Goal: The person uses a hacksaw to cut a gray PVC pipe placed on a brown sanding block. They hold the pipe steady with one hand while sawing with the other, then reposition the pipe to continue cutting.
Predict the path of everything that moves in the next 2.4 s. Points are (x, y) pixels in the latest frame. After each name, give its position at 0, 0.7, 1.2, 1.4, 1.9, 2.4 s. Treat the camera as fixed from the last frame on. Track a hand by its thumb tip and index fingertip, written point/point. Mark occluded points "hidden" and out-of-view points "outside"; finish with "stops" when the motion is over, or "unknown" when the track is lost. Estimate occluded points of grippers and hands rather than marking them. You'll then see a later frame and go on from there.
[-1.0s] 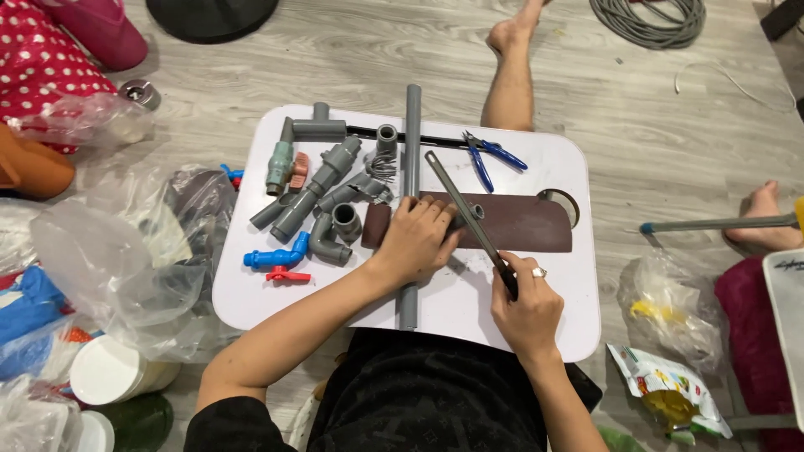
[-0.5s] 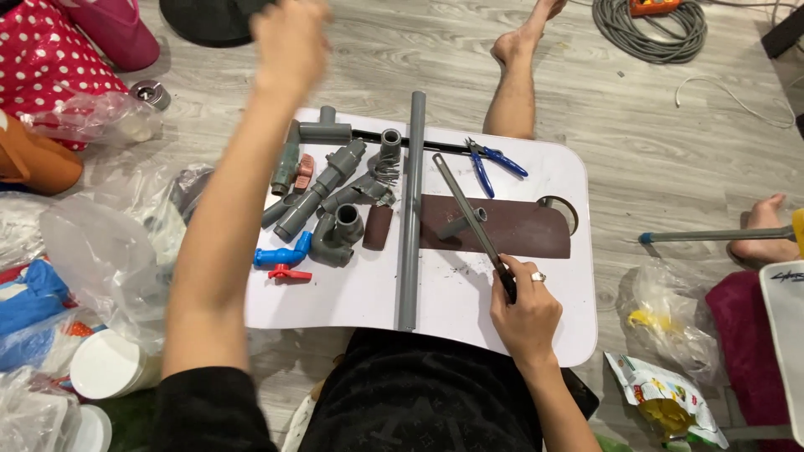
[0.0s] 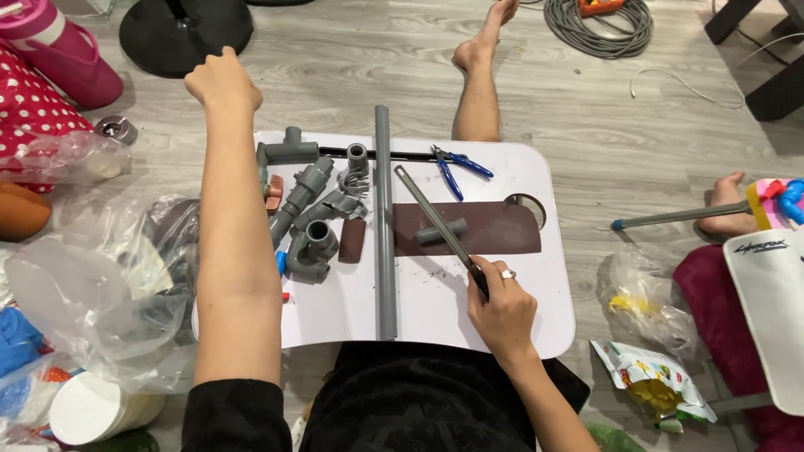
hacksaw blade with black handle: (443, 229) (444, 229) (501, 262) (521, 214) (488, 222) (469, 229)
short gray PVC pipe: (441, 231) (441, 231) (441, 231) (441, 231) (449, 231) (427, 200)
left hand: (237, 87)/(227, 73) (242, 92)/(226, 50) (289, 85)/(289, 71) (412, 166)/(403, 170) (440, 237)/(438, 223) (420, 210)/(419, 193)
right hand: (476, 276)/(478, 256) (476, 276)/(477, 255) (500, 270)/(501, 251) (532, 270)/(533, 258) (510, 274)/(510, 281) (498, 261)/(492, 262)

